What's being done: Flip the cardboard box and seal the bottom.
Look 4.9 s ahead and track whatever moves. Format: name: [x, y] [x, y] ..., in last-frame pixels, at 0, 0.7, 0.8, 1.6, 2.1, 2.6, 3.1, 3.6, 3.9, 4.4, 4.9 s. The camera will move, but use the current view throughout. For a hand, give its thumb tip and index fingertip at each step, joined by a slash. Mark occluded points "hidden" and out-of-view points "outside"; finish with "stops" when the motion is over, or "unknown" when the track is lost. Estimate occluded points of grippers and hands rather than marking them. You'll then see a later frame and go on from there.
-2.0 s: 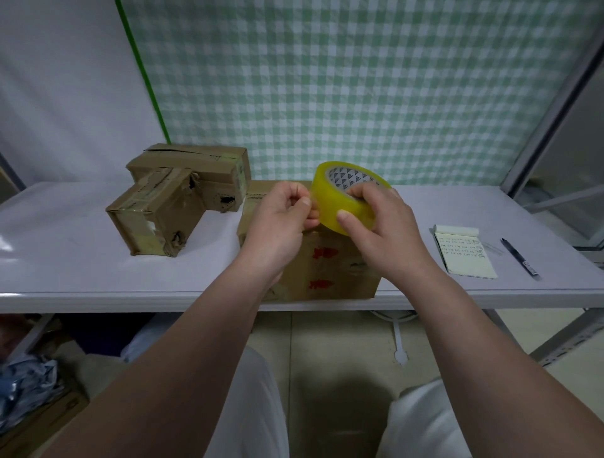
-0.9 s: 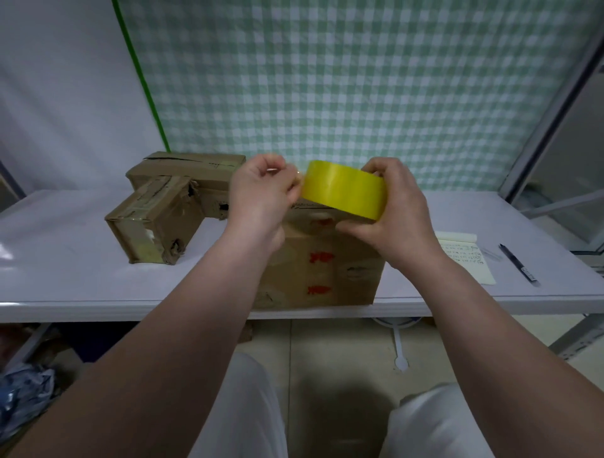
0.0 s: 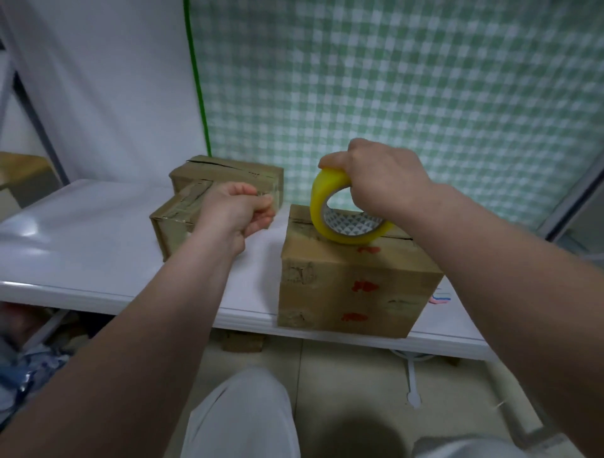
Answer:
yellow packing tape roll: [351, 205] [327, 195] [322, 194] [342, 184] [347, 194] [348, 195] [349, 195] [350, 196] [349, 195] [347, 197] [343, 197]
left hand: [270, 199]/[256, 190] [264, 230]/[259, 222] [263, 233]/[258, 225] [250, 233]/[242, 222] [270, 244]/[264, 238] [271, 252]/[274, 242] [305, 224]/[283, 217] [303, 239]/[301, 238] [299, 237]/[306, 242] [299, 237]/[299, 253] [350, 245]/[308, 189]
right hand: [364, 172]/[317, 156] [337, 185]/[336, 169] [325, 198]/[331, 189] [357, 179]/[348, 174] [359, 195]/[352, 190] [358, 195]/[351, 194] [358, 196]/[352, 194] [362, 195]/[355, 193] [363, 195]/[355, 193] [363, 195]/[357, 197] [358, 196]/[358, 196]

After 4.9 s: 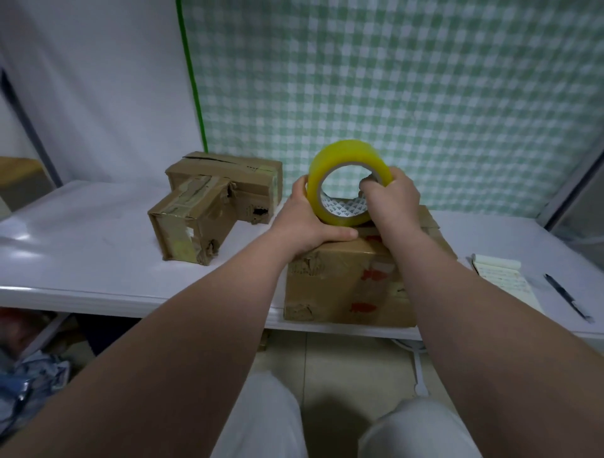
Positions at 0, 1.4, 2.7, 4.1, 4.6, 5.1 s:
yellow packing tape roll: [348, 183] [366, 185] [426, 193] [459, 244] [459, 249] [463, 255]
cardboard box with red logos: [359, 266] [344, 265] [358, 262] stops
left hand: [358, 231]/[312, 177] [364, 234]/[332, 190] [360, 236]/[326, 187] [364, 231]/[326, 187] [397, 235]/[333, 192] [446, 268]/[420, 210]
right hand: [364, 181]/[364, 182] [381, 189]/[387, 189] [458, 174]/[437, 150] [480, 224]/[454, 205] [481, 228]/[457, 211] [484, 233]/[464, 215]

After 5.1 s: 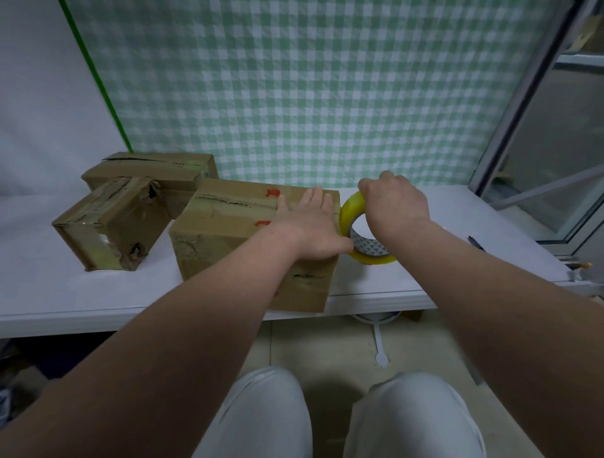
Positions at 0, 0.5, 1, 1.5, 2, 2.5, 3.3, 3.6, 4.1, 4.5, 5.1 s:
yellow packing tape roll: [371, 229] [366, 233] [365, 235] [365, 237] [368, 239] [326, 118] [235, 92] [236, 98] [239, 102] [248, 110] [275, 196]
cardboard box with red logos: [257, 244] [260, 245] [257, 244] [258, 244] [260, 242] [275, 216] [252, 207] stops
left hand: [352, 243]/[329, 189] [294, 207]/[259, 189] [259, 203]/[217, 190] [340, 224]/[304, 195] [329, 245]/[346, 203] [264, 142]/[287, 132] [264, 209]/[228, 135] [252, 194]/[232, 141] [253, 194]/[243, 147] [253, 192]/[244, 138] [259, 194]/[253, 152]
right hand: [385, 205]/[369, 190] [386, 208]/[371, 197] [385, 213]/[371, 199] [385, 214]/[373, 199] [374, 215]/[379, 190] [317, 77]/[349, 59] [229, 64]/[237, 92] [230, 79]/[234, 101] [233, 77]/[239, 104] [247, 56]/[250, 91] [270, 135]/[269, 171]

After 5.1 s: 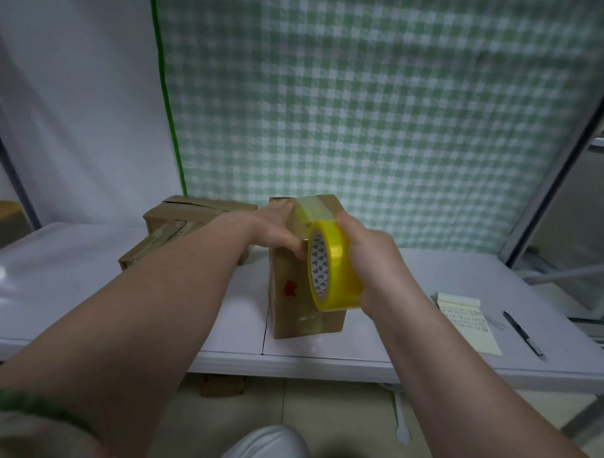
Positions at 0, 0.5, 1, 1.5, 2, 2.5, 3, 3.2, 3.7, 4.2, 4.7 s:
yellow packing tape roll: [334, 265] [327, 283] [333, 294] [353, 297] [351, 298] [360, 288] [358, 235] [344, 222] [314, 191] [314, 201] [317, 215]
cardboard box with red logos: [304, 266] [308, 266] [310, 265] [312, 267] [313, 267] [319, 277] [329, 291] [327, 281] [312, 259] [318, 283] [319, 286]
left hand: [313, 257]/[306, 215] [311, 254]/[302, 215] [314, 257]/[299, 218] [316, 202]/[302, 194] [333, 236]/[343, 219] [326, 251]/[354, 229] [311, 201]/[313, 202] [303, 218]/[302, 196] [327, 295]/[293, 216] [326, 285]/[302, 233] [322, 299]/[305, 241]
right hand: [337, 213]/[331, 242] [331, 232]/[325, 264] [337, 250]/[335, 280] [360, 254]/[359, 280] [358, 254]/[361, 282] [364, 237]/[367, 259] [357, 186]/[359, 196] [342, 179]/[341, 192] [310, 157]/[318, 177] [318, 181]/[314, 202] [315, 188]/[320, 205]

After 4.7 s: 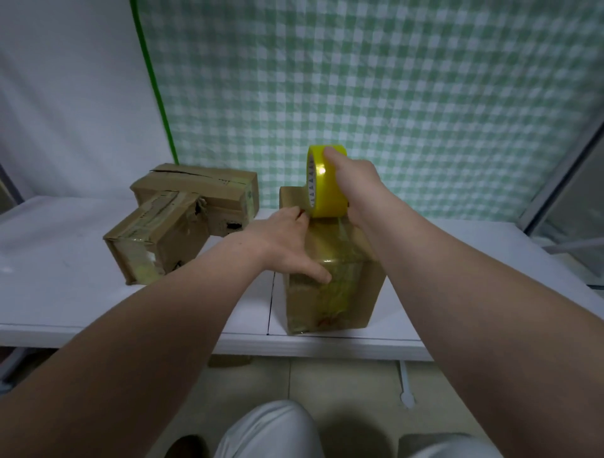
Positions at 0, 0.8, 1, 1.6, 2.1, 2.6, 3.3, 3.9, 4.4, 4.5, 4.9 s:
yellow packing tape roll: [327, 181] [373, 300] [369, 326] [397, 331] [398, 332] [404, 347] [412, 271] [402, 171] [356, 158] [340, 151] [315, 131]
cardboard box with red logos: [329, 263] [325, 258] [329, 260] [326, 272] [321, 271] [323, 270] [335, 294] [354, 265] [339, 241] [334, 231] [319, 223]
left hand: [333, 278]/[312, 213] [344, 282]/[310, 216] [347, 283]/[310, 222] [322, 224]/[307, 230] [349, 242]/[336, 213] [370, 303]/[396, 262] [367, 342]/[347, 240] [393, 357]/[364, 201] [343, 290]/[319, 169] [332, 275]/[310, 162] [329, 245]/[299, 144]
right hand: [323, 149]/[329, 170] [373, 242]/[373, 276] [369, 277]/[364, 305] [411, 286]/[409, 309] [410, 285]/[411, 308] [416, 299]/[421, 320] [424, 203]/[413, 214] [417, 100]/[417, 121] [361, 98]/[357, 121] [333, 99]/[331, 118] [307, 95]/[312, 122]

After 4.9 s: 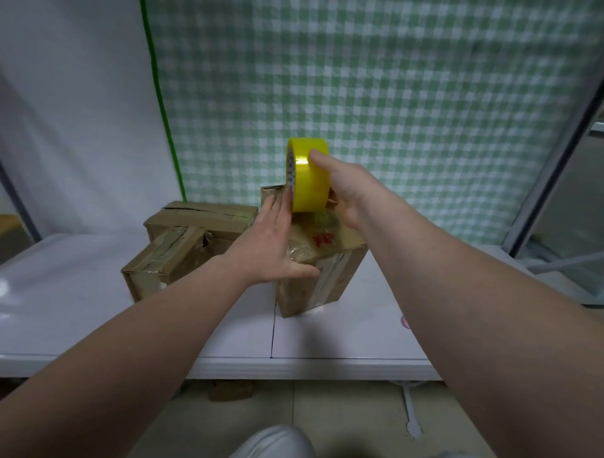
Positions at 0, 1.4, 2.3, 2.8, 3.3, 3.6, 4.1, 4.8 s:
yellow packing tape roll: [308, 175] [351, 277] [356, 334] [348, 327] [342, 324] [341, 334] [333, 334] [331, 336]
cardboard box with red logos: [314, 250] [313, 251] [329, 257] [328, 256] [331, 256] [337, 257] stops
left hand: [324, 270]/[295, 185] [314, 238]/[302, 214] [319, 243]/[314, 208] [326, 198]/[311, 201] [344, 219]/[323, 204] [330, 227]/[324, 229] [342, 297]/[341, 291] [343, 302]/[342, 290]
right hand: [300, 149]/[305, 167] [351, 238]/[357, 264] [360, 290]/[375, 324] [353, 292]/[360, 324] [351, 291]/[349, 316] [353, 301]/[348, 324] [345, 309]/[348, 341] [325, 238]/[337, 211]

